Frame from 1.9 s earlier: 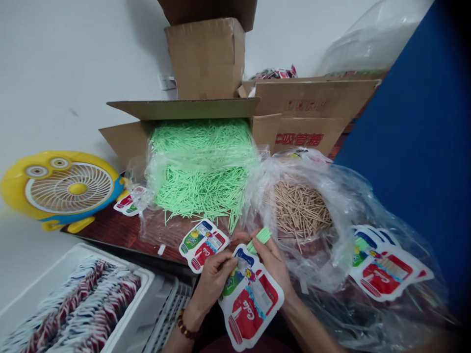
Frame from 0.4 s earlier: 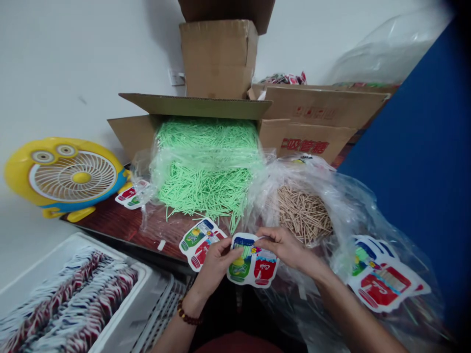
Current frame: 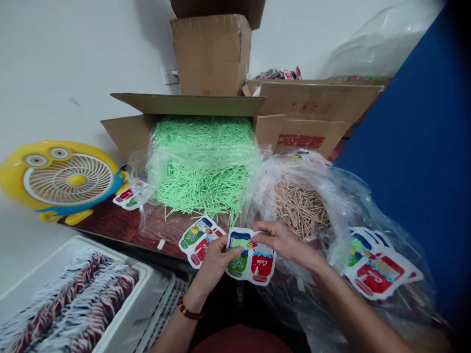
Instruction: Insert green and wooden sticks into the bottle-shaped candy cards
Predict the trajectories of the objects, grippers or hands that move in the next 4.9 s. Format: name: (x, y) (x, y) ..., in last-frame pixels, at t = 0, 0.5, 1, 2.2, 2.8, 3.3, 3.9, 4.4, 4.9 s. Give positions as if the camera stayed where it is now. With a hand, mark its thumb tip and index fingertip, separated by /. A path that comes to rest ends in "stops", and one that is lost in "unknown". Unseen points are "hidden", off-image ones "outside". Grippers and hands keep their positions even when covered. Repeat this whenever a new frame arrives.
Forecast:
bottle-shaped cola candy pouch: (251, 257) (249, 256) (249, 263) (251, 269) (249, 269) (251, 271) (253, 272) (254, 274) (267, 270)
bunch of brown sticks: hidden hidden hidden hidden hidden (300, 200) (299, 227) (300, 231) (316, 220)
left hand: (245, 249)/(245, 244) (246, 248)/(244, 240) (258, 251)/(252, 247) (258, 256)/(253, 261) (254, 257)/(250, 263) (255, 259)/(252, 264) (258, 259)/(255, 263) (260, 260)/(257, 264) (275, 257)/(269, 259)
right hand: (254, 238)/(254, 242) (253, 238)/(253, 241) (257, 243)/(259, 246) (275, 189)/(279, 185) unknown

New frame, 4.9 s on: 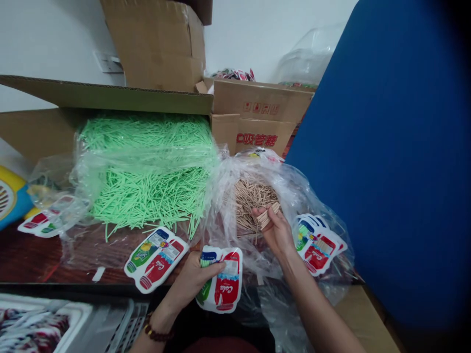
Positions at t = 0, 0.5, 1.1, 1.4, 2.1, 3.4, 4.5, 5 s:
bottle-shaped cola candy pouch: (220, 279) (228, 278) (223, 267) (219, 260) (219, 257) (274, 245) (321, 247) (303, 242)
bunch of brown sticks: (266, 217) (249, 231) (240, 239) (230, 250) (231, 247) hidden hidden hidden
left hand: (228, 263)/(223, 266) (234, 264)/(235, 247) (230, 258)/(231, 253) (226, 251)/(226, 246) (222, 250)/(219, 245) (236, 252)/(237, 241) (223, 256)/(227, 252) (151, 261)/(156, 262)
right hand: (270, 208)/(268, 208) (250, 226)/(246, 223) (243, 234)/(238, 223) (237, 248)/(229, 229) (229, 255)/(227, 242) (286, 248)/(285, 244) (328, 240)/(330, 238) unknown

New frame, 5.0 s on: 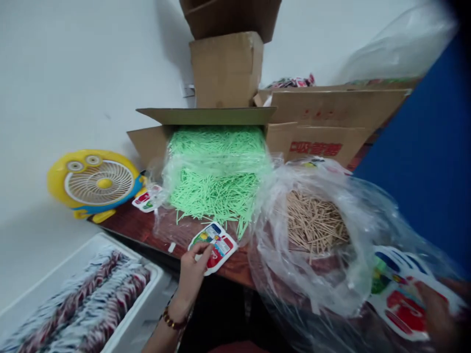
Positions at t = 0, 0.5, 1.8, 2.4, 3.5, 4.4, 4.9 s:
bottle-shaped cola candy pouch: (378, 276) (318, 252) stops
bottle-shaped cola candy pouch: (213, 246) (215, 249) (207, 240) (204, 246) (201, 261) (223, 272) (225, 291)
bunch of green sticks: hidden hidden hidden (228, 201) (230, 217) (233, 218) (227, 243)
left hand: (213, 246)/(215, 248) (203, 234)/(203, 228) (196, 224)/(200, 227) (189, 234)/(191, 234) (190, 244)/(191, 246) (215, 244)/(211, 252) (219, 257)/(215, 269)

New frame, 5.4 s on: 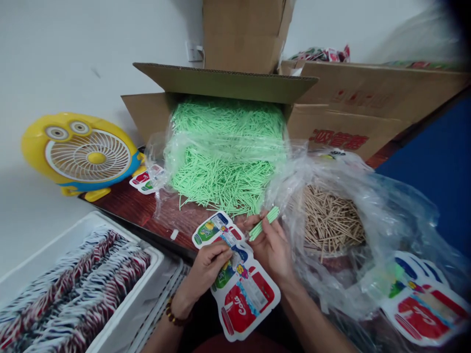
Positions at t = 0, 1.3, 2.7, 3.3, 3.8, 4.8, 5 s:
bottle-shaped cola candy pouch: (243, 289) (245, 246) (228, 257) (231, 251) (256, 265) (267, 282) (265, 273)
bunch of green sticks: hidden (237, 242) (215, 243) (220, 239) (242, 249) (251, 260) (249, 255)
single green stick: hidden hidden hidden (244, 193) (258, 214) hidden hidden
left hand: (232, 250)/(224, 267) (242, 244)/(242, 239) (217, 248)/(221, 251) (223, 244)/(226, 240) (243, 253)/(247, 251) (256, 264)/(260, 260) (253, 262)/(257, 257)

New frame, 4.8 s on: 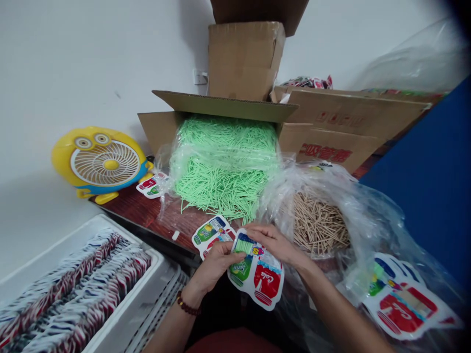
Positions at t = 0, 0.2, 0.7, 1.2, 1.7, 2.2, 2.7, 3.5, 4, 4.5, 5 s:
bottle-shaped cola candy pouch: (256, 270) (255, 263) (253, 269) (265, 277) (283, 289) (271, 276) (267, 279) (274, 284) (275, 285) stops
bunch of brown sticks: hidden hidden hidden hidden hidden hidden (317, 216) (319, 251) (318, 256) (327, 256) (324, 260)
left hand: (247, 256)/(251, 253) (245, 253)/(249, 252) (257, 255)/(253, 251) (274, 269)/(269, 264) (294, 276)/(282, 278) (279, 266)/(271, 268) (276, 266)/(268, 265) (285, 273)/(276, 271) stops
right hand: (248, 233)/(240, 237) (253, 233)/(248, 233) (262, 248)/(260, 250) (274, 258)/(277, 264) (310, 201)/(306, 205) (301, 196)/(300, 197) (305, 208)/(305, 209) (319, 244)/(315, 242) (321, 248)/(314, 250) (327, 246)/(323, 250) (328, 257)/(321, 257)

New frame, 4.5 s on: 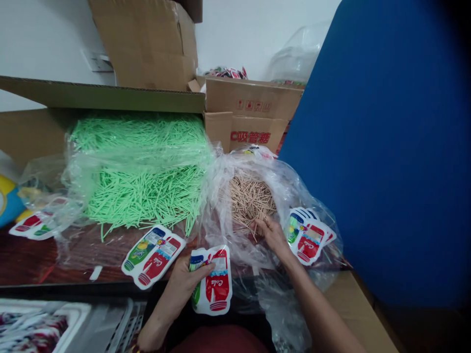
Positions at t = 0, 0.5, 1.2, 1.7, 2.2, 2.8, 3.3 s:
bottle-shaped cola candy pouch: (210, 280) (213, 280) (223, 287) (220, 275) (214, 263) (213, 264) (214, 260)
bunch of brown sticks: (258, 228) (256, 233) (247, 236) (238, 240) (222, 246) (222, 251) (225, 248)
left hand: (216, 264)/(214, 263) (218, 264)/(215, 264) (229, 270)/(232, 267) (226, 263)/(227, 258) (218, 249)/(221, 247) (218, 251)/(218, 252) (216, 252)/(214, 245)
right hand: (256, 220)/(256, 224) (258, 229)/(255, 231) (249, 228)/(244, 226) (234, 241)/(230, 238) (232, 245)/(226, 226) (227, 235)/(217, 238) (220, 259)/(219, 246)

